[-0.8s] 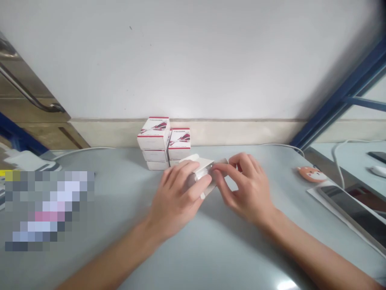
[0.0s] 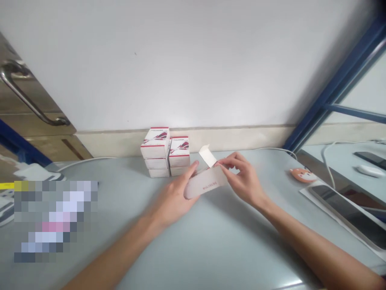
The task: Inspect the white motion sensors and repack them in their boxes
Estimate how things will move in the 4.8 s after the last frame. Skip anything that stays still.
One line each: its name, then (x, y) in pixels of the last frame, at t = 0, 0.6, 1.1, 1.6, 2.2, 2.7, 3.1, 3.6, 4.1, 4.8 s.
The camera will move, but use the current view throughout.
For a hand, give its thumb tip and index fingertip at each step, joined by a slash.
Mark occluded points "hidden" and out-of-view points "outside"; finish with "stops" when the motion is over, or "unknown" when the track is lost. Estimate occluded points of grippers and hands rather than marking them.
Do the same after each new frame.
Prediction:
white and red sensor box: (204, 182) (209, 159) (224, 154) (214, 153) stops
white motion sensor: hidden (247, 147) (248, 147) (215, 173) (206, 182) (203, 182) (202, 181) (206, 189) (210, 196) (211, 198)
clear plastic bag: hidden (246, 148) (248, 149) (221, 170) (214, 128) (214, 139) (211, 141) (217, 139) stops
left hand: (196, 191)/(197, 165) (203, 170)/(202, 146) (216, 159)/(220, 143) (214, 177)/(215, 174) (205, 178)/(212, 174) (203, 180)/(211, 175) (198, 173)/(210, 173) (202, 180)/(208, 178) (204, 181)/(211, 181) (206, 185)/(214, 187)
right hand: (217, 165)/(215, 167) (255, 145)/(256, 145) (259, 145)/(259, 145) (231, 152)/(226, 157) (227, 112)/(232, 110) (210, 141)/(211, 148) (214, 138)/(209, 147) (217, 167)/(216, 174) (230, 153)/(231, 162) (258, 135)/(257, 141)

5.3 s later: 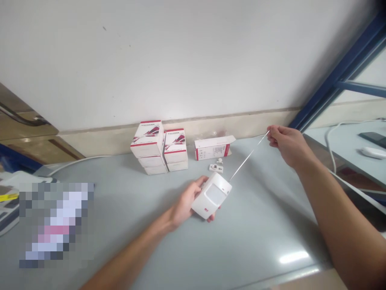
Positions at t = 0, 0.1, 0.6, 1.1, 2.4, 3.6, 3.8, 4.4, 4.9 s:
white motion sensor: (212, 196) (212, 196) (210, 198) (208, 197) (208, 197) (199, 185) stops
left hand: (204, 187)/(215, 190) (204, 188)/(216, 191) (204, 188)/(214, 193) (202, 186)/(213, 189) (200, 187)/(213, 187) (191, 178)/(202, 175) (191, 178)/(201, 175) (194, 176)/(202, 178) (193, 174)/(203, 176)
right hand: (267, 126)/(266, 133) (270, 125)/(269, 132) (267, 127)/(267, 135) (266, 127)/(263, 130) (267, 127)/(266, 129) (219, 163)/(212, 163) (216, 167)/(208, 168) (219, 131)/(218, 136) (221, 126)/(216, 127)

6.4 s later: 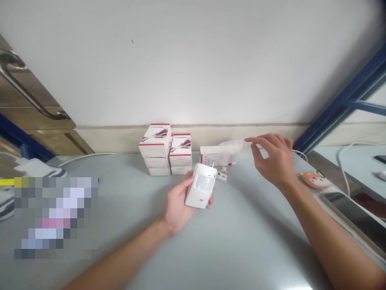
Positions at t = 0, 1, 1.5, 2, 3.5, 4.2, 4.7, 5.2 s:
white motion sensor: (201, 186) (211, 193) (211, 193) (200, 183) (199, 184) (203, 180) (211, 179) (211, 176)
clear plastic bag: (229, 151) (230, 165) (231, 167) (223, 166) (215, 159) (207, 152) (215, 161) (212, 171)
left hand: (195, 177)/(204, 178) (208, 184)/(216, 174) (206, 182)/(211, 167) (196, 174)/(205, 166) (203, 181)/(200, 178) (194, 171)/(199, 167) (205, 183)/(205, 169) (210, 189)/(208, 174)
right hand: (254, 146)/(245, 142) (250, 154)/(239, 154) (249, 154)/(238, 155) (243, 158)/(231, 158) (213, 187)/(200, 185) (208, 176)/(205, 171) (217, 187)/(214, 175) (215, 189)/(211, 180)

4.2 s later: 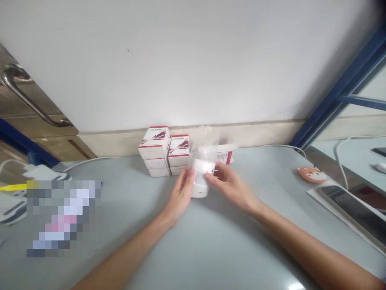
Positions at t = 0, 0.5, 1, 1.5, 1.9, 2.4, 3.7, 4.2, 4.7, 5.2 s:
white motion sensor: (201, 178) (209, 177) (209, 175) (210, 183) (201, 180) (192, 167) (192, 168) (204, 173) (203, 177) (202, 183)
clear plastic bag: (204, 151) (211, 160) (209, 170) (211, 180) (200, 177) (194, 167) (194, 167) (205, 172) (204, 177) (201, 185)
left hand: (192, 170)/(197, 166) (203, 181)/(203, 168) (207, 187)/(206, 173) (213, 200)/(208, 179) (209, 190)/(206, 180) (190, 167)/(192, 157) (194, 169)/(191, 155) (203, 186)/(194, 162) (205, 180)/(197, 173) (196, 171)/(207, 179)
right hand: (204, 174)/(202, 170) (214, 184)/(212, 173) (212, 186)/(209, 178) (211, 200)/(207, 192) (210, 199)/(208, 195) (217, 170)/(214, 160) (208, 172)/(209, 172) (221, 165)/(223, 168) (219, 162)/(225, 173) (217, 165)/(222, 174)

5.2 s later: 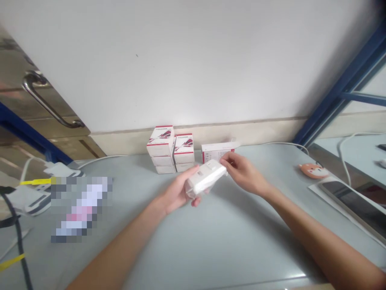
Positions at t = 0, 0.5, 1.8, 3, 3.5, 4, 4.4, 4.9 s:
white and red sensor box: (218, 151) (218, 151) (218, 151) (218, 151) (218, 151) (218, 151) (225, 150) (233, 185)
white motion sensor: (206, 177) (206, 160) (204, 160) (197, 187) (197, 196) (225, 145) (261, 134) (240, 138)
clear plastic bag: (206, 179) (203, 161) (204, 160) (199, 186) (199, 196) (224, 144) (260, 133) (239, 133)
left hand: (201, 165)/(211, 174) (203, 170)/(204, 168) (205, 171)/(192, 147) (198, 173)/(191, 195) (203, 183)/(188, 198) (210, 134)/(212, 164) (237, 154)/(234, 140) (243, 178)/(234, 156)
right hand: (220, 160)/(225, 169) (223, 155)/(225, 162) (221, 158)/(220, 159) (218, 189)/(214, 180) (224, 204)/(197, 209) (246, 165)/(239, 153) (269, 139)/(271, 135) (252, 162)/(261, 155)

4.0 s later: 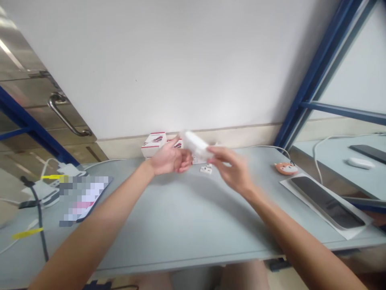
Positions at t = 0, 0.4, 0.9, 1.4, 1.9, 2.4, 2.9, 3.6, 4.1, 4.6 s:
white and red sensor box: (202, 158) (208, 152) (204, 177) (191, 192) (187, 189) (184, 190) (186, 185) (185, 182) (183, 189) (181, 188)
white motion sensor: (197, 146) (233, 138) (207, 139) (192, 160) (188, 167) (182, 178) (182, 179) (181, 175) hidden hidden
clear plastic bag: (197, 145) (233, 137) (205, 136) (192, 157) (188, 162) (183, 175) (183, 177) (182, 174) hidden hidden
small white mounting bracket: (206, 169) (206, 169) hidden hidden hidden hidden hidden (208, 172) (172, 176) (176, 177)
left hand: (186, 137)/(189, 161) (218, 156)/(216, 144) (209, 170)/(206, 155) (191, 192)/(177, 160) (186, 187)/(177, 158) (180, 189)/(176, 181) (183, 187)/(172, 179) (184, 185)/(171, 176) (179, 185)/(170, 173) (177, 186)/(171, 173)
right hand: (214, 161)/(208, 152) (238, 142)/(243, 138) (215, 157)/(222, 152) (195, 178)/(208, 179) (199, 182)/(199, 161) (196, 186)/(188, 173) (211, 163)/(204, 160) (205, 171)/(205, 170) (181, 175)/(175, 179) (185, 171)/(175, 180)

